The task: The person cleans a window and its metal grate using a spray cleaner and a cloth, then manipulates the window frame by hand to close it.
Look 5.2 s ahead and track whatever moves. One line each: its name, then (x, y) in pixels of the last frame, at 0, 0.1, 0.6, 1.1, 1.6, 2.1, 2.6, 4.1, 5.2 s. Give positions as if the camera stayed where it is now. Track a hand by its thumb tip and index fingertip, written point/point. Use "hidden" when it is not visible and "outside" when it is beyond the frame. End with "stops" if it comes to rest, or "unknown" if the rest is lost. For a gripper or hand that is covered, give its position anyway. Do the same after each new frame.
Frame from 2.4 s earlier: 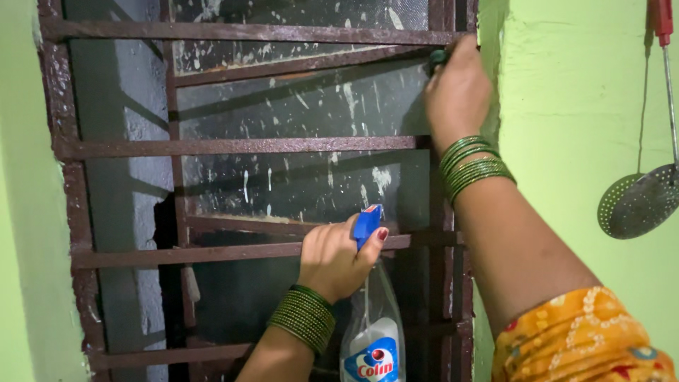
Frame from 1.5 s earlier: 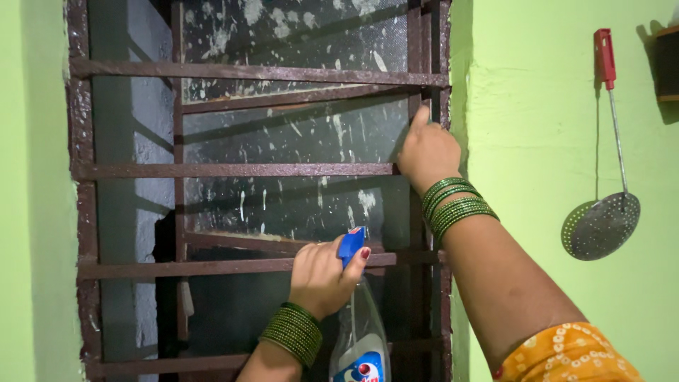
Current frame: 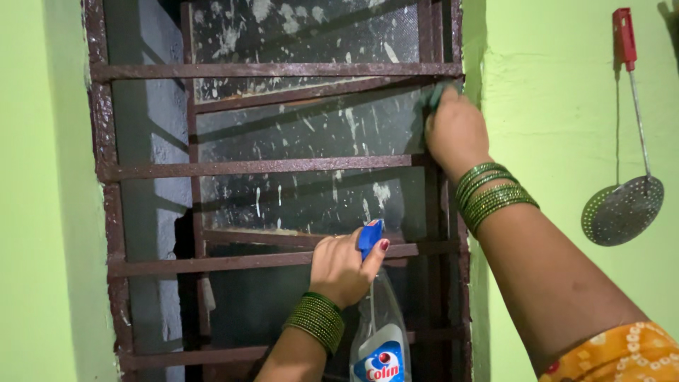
clear Colin spray bottle with blue nozzle: (379, 324) (377, 323) (375, 318) (377, 321) (376, 320) (374, 323) (374, 325) (359, 324) (354, 324)
green cleaning cloth: (438, 95) (429, 92) (426, 98) (427, 121) (451, 93) (447, 127) (447, 138) (446, 271) (452, 265)
left hand: (383, 241)/(371, 237) (383, 241)/(371, 234) (384, 246)/(371, 226) (383, 245)/(373, 232) (382, 245)/(374, 229) (383, 245)/(374, 230) (385, 248)/(375, 231) (380, 251)/(358, 249) (373, 253)/(352, 253)
right hand: (431, 124)/(443, 114) (428, 108)/(439, 88) (410, 140)/(442, 92) (428, 140)/(438, 131) (434, 127)/(443, 101) (445, 159)/(445, 134) (452, 172)/(445, 145) (455, 296)/(449, 263) (442, 315)/(443, 279)

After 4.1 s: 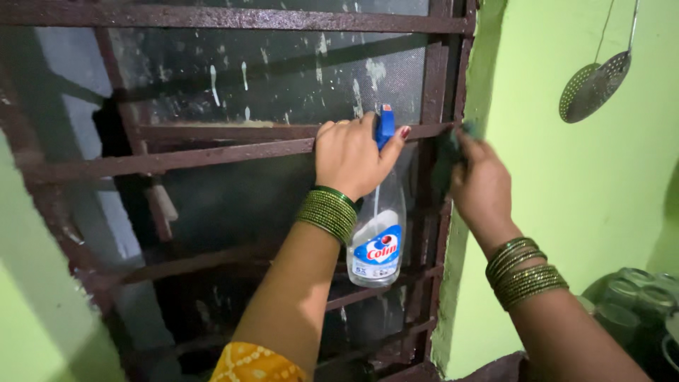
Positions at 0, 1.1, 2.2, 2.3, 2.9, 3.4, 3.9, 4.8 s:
clear Colin spray bottle with blue nozzle: (379, 207) (376, 208) (375, 212) (376, 211) (375, 216) (384, 244) (364, 337) outside
green cleaning cloth: (450, 152) (452, 146) (438, 151) (442, 153) (454, 156) (448, 191) (443, 223) outside
left hand: (404, 131)/(371, 132) (398, 132)/(366, 137) (399, 138)/(368, 138) (398, 139)/(369, 139) (400, 142)/(370, 142) (395, 179)/(373, 149) (380, 281)/(355, 259) outside
right hand: (459, 174)/(453, 144) (439, 194)/(441, 161) (440, 173)/(450, 133) (444, 178)/(452, 140) (448, 191)/(446, 157) (457, 200)/(453, 158) (454, 229)/(450, 211) outside

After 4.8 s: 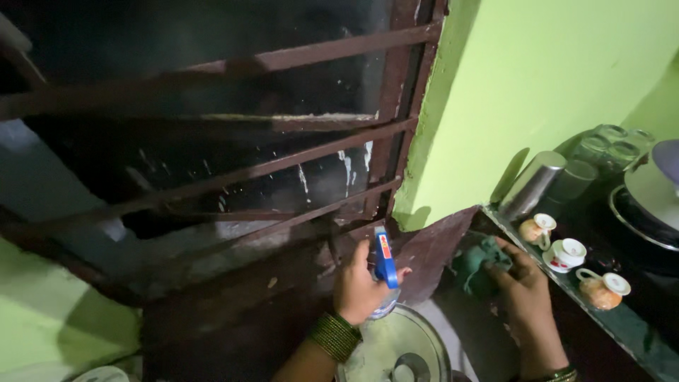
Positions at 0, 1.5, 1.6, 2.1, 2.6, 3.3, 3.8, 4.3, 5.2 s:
clear Colin spray bottle with blue nozzle: (386, 278) (401, 330) (401, 336) (380, 347) stops
green cleaning cloth: (478, 265) (454, 300) (452, 300) (396, 262) (356, 203) hidden hidden hidden (315, 211)
left hand: (405, 273)/(374, 241) (421, 350)/(375, 301) (408, 351)/(364, 304) (261, 295)/(235, 268) (260, 225)/(254, 224) (269, 214)/(257, 237) (269, 216)/(258, 238) (270, 217)/(259, 240) (266, 227)/(264, 233)
right hand: (489, 265)/(493, 242) (463, 296)/(458, 273) (463, 294)/(458, 272) (407, 253)/(408, 232) (361, 208)/(362, 185) (306, 222)/(311, 204) (306, 223)/(309, 208) (308, 223)/(310, 202) (333, 215)/(325, 201)

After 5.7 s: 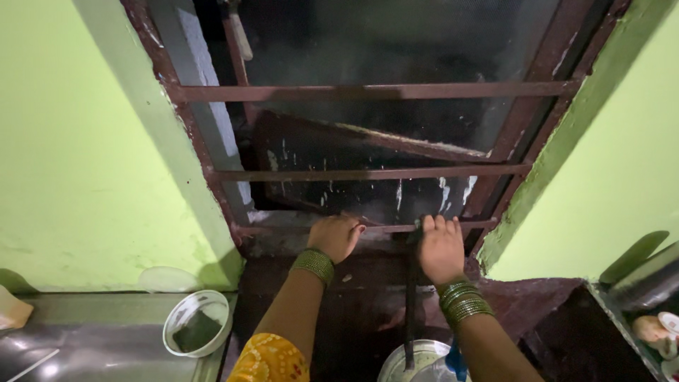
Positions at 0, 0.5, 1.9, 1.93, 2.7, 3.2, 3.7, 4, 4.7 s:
green cleaning cloth: (418, 228) (373, 240) (488, 230) (488, 235) (496, 192) (475, 229) (483, 225) (468, 222) (398, 241)
right hand: (426, 235)/(426, 218) (396, 247)/(380, 225) (492, 240)/(502, 229) (487, 245)/(493, 235) (494, 213)/(503, 182) (485, 235)/(488, 220) (488, 237)/(489, 217) (475, 225)/(479, 208) (413, 238)/(412, 216)

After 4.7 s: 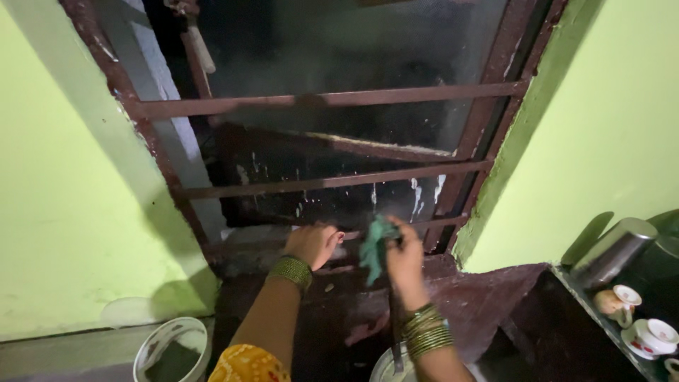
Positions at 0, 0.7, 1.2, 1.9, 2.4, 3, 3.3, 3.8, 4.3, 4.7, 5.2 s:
green cleaning cloth: (376, 246) (404, 230) (411, 229) (421, 227) (428, 255) (422, 235) (391, 236) (341, 261) (399, 256) (394, 238) (375, 242)
left hand: (338, 233)/(330, 244) (338, 234)/(331, 243) (338, 236)/(329, 242) (339, 234)/(330, 245) (338, 233)/(329, 244) (338, 236)/(331, 244) (333, 237)/(337, 232) (332, 231)/(336, 218) (338, 233)/(334, 235) (340, 231)/(330, 242) (329, 238)/(332, 226)
right hand: (390, 241)/(387, 220) (408, 221)/(416, 220) (345, 227)/(351, 231) (434, 225)/(434, 218) (448, 226)/(446, 225) (432, 223)/(435, 219) (396, 233)/(405, 223) (336, 255)/(339, 244) (417, 242)/(414, 244) (401, 225)/(408, 224) (385, 225)/(389, 221)

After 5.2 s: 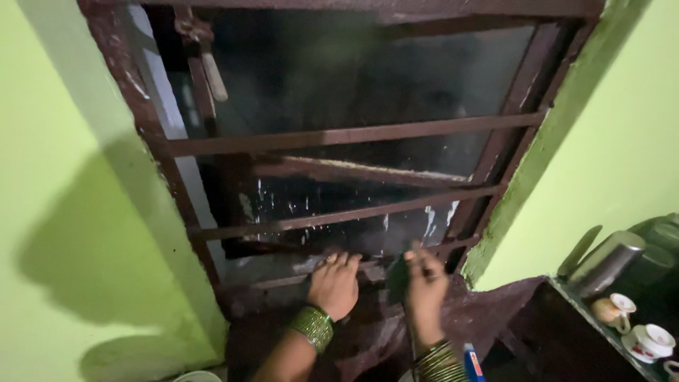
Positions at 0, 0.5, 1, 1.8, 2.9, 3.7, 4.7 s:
green cleaning cloth: (400, 274) (474, 187) (406, 211) (492, 162) (148, 141) (410, 125) (249, 164)
left hand: (354, 273)/(355, 260) (382, 225)/(387, 206) (393, 200)/(379, 215) (390, 206)/(377, 214) (382, 210)/(372, 216) (376, 220)/(376, 214) (286, 230)/(284, 227)
right hand: (409, 255)/(412, 251) (468, 190)/(476, 178) (399, 212)/(405, 198) (499, 148)/(511, 138) (163, 175)/(129, 153) (426, 140)/(408, 113) (155, 125)/(173, 124)

